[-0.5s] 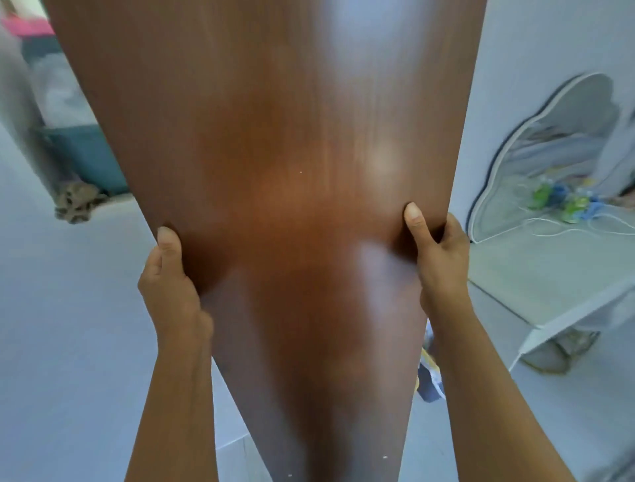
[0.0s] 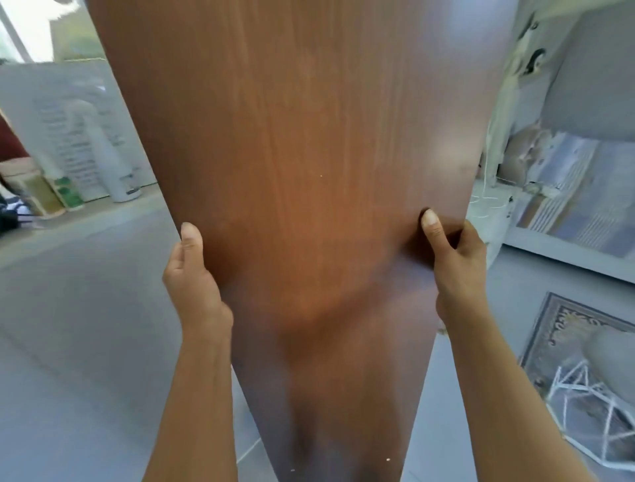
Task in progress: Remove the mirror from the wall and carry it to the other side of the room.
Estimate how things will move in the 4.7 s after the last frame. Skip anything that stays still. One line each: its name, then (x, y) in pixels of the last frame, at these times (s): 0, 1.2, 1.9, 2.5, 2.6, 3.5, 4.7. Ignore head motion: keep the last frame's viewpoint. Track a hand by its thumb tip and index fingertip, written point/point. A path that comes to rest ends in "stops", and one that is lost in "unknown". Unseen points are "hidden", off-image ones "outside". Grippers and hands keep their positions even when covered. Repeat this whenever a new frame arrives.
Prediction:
tall arched mirror with brown wooden back: (322, 204) (477, 165) (458, 161) (452, 177) (444, 177) (327, 179) (249, 184)
left hand: (190, 223)/(214, 230) (385, 158)/(387, 158) (382, 151)/(384, 159) (446, 174)/(426, 157) (451, 172)/(432, 153) (330, 183)/(337, 167) (232, 170)/(237, 141)
right hand: (426, 211)/(429, 221) (553, 187)/(560, 193) (519, 182)/(528, 187) (496, 220)/(495, 222) (481, 224)/(482, 227) (305, 238)/(315, 235) (225, 220)/(243, 205)

